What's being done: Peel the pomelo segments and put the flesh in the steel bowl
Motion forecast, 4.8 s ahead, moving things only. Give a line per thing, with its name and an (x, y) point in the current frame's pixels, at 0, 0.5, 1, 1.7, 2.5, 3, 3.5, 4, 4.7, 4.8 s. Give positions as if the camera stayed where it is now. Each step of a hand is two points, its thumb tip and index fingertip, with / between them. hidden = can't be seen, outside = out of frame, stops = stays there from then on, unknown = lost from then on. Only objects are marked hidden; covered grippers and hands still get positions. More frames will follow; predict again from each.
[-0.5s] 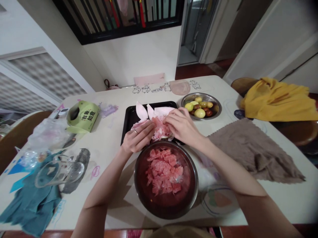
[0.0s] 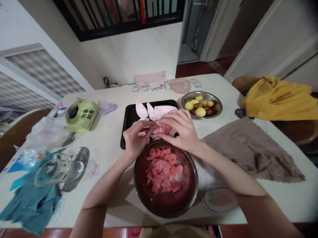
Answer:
pink pomelo segment: (155, 129) (157, 130) (158, 132) (161, 135) (148, 126) (148, 129) (148, 129) (150, 131) (154, 133) (155, 134)
left hand: (155, 129)/(156, 126) (159, 130)/(156, 128) (158, 132)/(156, 130) (158, 136)/(160, 137) (150, 123)/(148, 122) (152, 128)/(150, 126) (153, 129)/(150, 127) (156, 131)/(152, 129) (159, 134)/(157, 132) (159, 134)/(157, 132)
right hand: (159, 131)/(159, 123) (162, 127)/(158, 129) (163, 130)/(161, 130) (165, 133)/(163, 135) (168, 118)/(163, 118) (163, 124)/(164, 127) (169, 123)/(162, 123) (167, 159)/(158, 149) (185, 187)/(164, 175) (191, 191)/(168, 176)

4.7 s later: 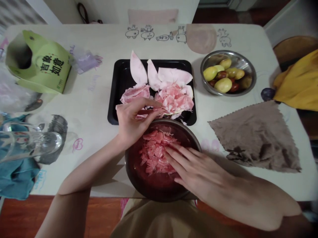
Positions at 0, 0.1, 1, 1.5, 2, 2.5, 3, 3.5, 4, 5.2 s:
left hand: (164, 111)/(161, 107) (164, 111)/(161, 108) (166, 113)/(164, 110) (164, 114)/(165, 110) (164, 113)/(165, 110) (164, 112)/(165, 111) (164, 112)/(166, 113) (165, 112)/(165, 111) (165, 113)/(166, 110) (161, 111)/(161, 107)
right hand: (188, 179)/(165, 166) (194, 183)/(170, 169) (172, 146)/(157, 135) (162, 142)/(159, 143) (157, 141)/(155, 142) (156, 141)/(158, 142) (159, 140)/(158, 142) (157, 140)/(157, 142) (156, 141)/(153, 142) (182, 103)/(176, 104)

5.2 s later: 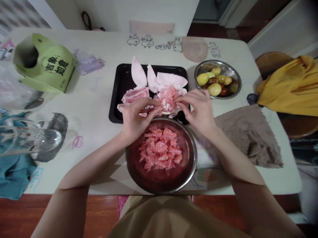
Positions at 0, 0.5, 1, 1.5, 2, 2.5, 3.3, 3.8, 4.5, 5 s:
pink pomelo segment: (156, 108) (161, 110) (164, 113) (168, 117) (166, 114) (164, 117) (173, 121) (166, 120) (171, 117) (174, 123)
left hand: (160, 109)/(160, 106) (163, 113)/(162, 107) (160, 115)/(168, 110) (164, 119)/(173, 113) (164, 114)/(167, 108) (163, 118)/(166, 112) (164, 127)/(179, 121) (160, 120)/(170, 113) (159, 122)/(175, 116) (161, 131)/(177, 123)
right hand: (179, 103)/(174, 104) (169, 111)/(166, 108) (172, 112)/(166, 110) (173, 119)/(174, 117) (176, 114)/(174, 114) (177, 113)/(170, 111) (175, 122)/(174, 122) (176, 120)/(171, 119) (174, 119)/(173, 121) (176, 128)/(176, 129)

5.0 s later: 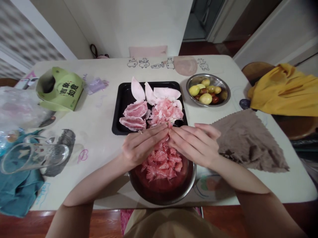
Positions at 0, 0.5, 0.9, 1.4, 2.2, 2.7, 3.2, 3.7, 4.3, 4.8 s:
pink pomelo segment: (168, 132) (171, 136) (172, 137) (165, 142) (168, 158) (166, 163) (166, 165) (164, 161) (163, 160) (156, 158)
left hand: (158, 139)/(170, 132) (161, 146)/(173, 136) (162, 148)/(174, 139) (154, 147)/(163, 144) (149, 156)/(165, 156) (157, 161)/(165, 155) (159, 163)/(167, 157) (160, 158)/(164, 151) (156, 158)/(164, 154) (152, 158)/(160, 152)
right hand: (170, 136)/(170, 137) (171, 141)/(170, 139) (175, 137)/(172, 142) (171, 144)/(168, 146) (170, 154)/(165, 152) (172, 159)/(168, 166) (176, 163)/(171, 168) (171, 159)/(168, 158) (167, 162)/(164, 156) (176, 157)/(171, 153)

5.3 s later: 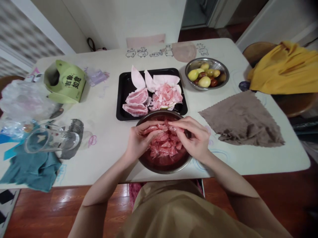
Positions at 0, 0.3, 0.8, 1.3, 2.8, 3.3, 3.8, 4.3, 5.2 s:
left hand: (163, 130)/(163, 123) (160, 127)/(161, 122) (160, 127)/(161, 123) (161, 128)/(161, 124) (163, 135)/(168, 132) (167, 109)/(163, 95) (163, 97)/(163, 92) (158, 94)/(158, 92) (155, 92)/(155, 90)
right hand: (177, 128)/(169, 125) (173, 126)/(168, 125) (176, 121)/(173, 118) (171, 119)/(165, 119) (177, 108)/(174, 108) (174, 93)/(173, 92) (170, 90)/(167, 87) (169, 88)/(167, 86) (166, 95)/(159, 96)

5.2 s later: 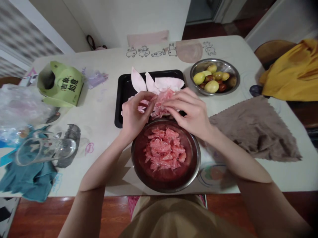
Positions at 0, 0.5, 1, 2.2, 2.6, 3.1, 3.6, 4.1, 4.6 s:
small pink pomelo piece: hidden hidden hidden (162, 105) (162, 105) (166, 105) (168, 107) (168, 111) (166, 119)
left hand: (157, 101)/(156, 98) (157, 103)/(157, 98) (156, 103)/(158, 99) (161, 105)/(160, 101) (162, 106)/(161, 102) (165, 111)/(166, 100) (164, 112)/(165, 103) (164, 112)/(166, 108) (171, 131)/(162, 122)
right hand: (169, 106)/(161, 106) (165, 126)/(166, 128) (164, 128)/(162, 131) (168, 106)/(164, 102) (168, 108)/(165, 106) (170, 106)/(169, 108) (174, 109)/(170, 109) (171, 112)/(169, 113) (175, 123)/(173, 126)

